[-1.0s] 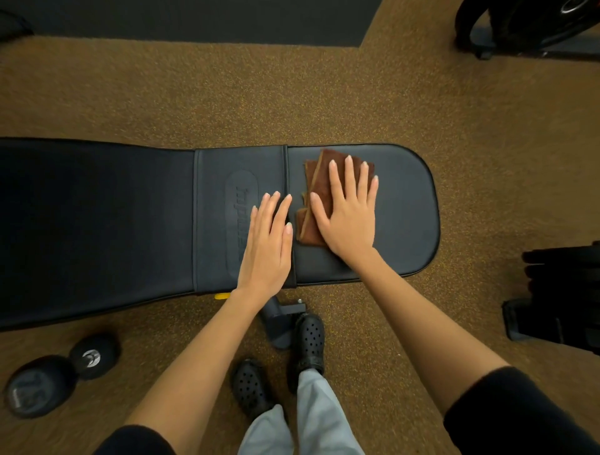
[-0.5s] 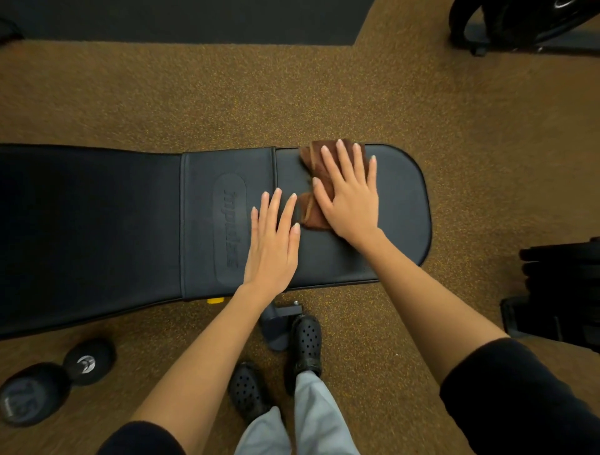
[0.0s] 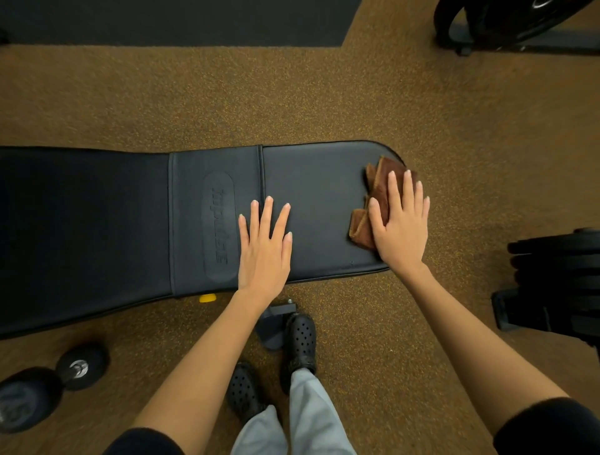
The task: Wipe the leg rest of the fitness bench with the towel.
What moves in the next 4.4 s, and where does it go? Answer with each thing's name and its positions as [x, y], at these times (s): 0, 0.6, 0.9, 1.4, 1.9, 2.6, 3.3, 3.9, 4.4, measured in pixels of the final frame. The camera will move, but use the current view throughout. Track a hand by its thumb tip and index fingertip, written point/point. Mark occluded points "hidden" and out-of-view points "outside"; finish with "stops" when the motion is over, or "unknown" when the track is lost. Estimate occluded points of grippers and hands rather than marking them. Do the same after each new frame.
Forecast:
brown towel: [382, 202] [339, 245] [325, 240] [316, 249] [248, 247] outside outside [5, 408] [16, 402]
left hand: [288, 233]/[284, 206] [301, 253]/[294, 236] [312, 254]/[296, 246] [302, 261]/[292, 250] [238, 251]/[217, 226] outside outside outside [1, 430]/outside
right hand: [374, 201]/[393, 176] [322, 249]/[344, 225] [327, 243]/[331, 218] [320, 255]/[353, 237] [258, 243]/[268, 237] outside outside [13, 387]/outside [16, 382]/outside

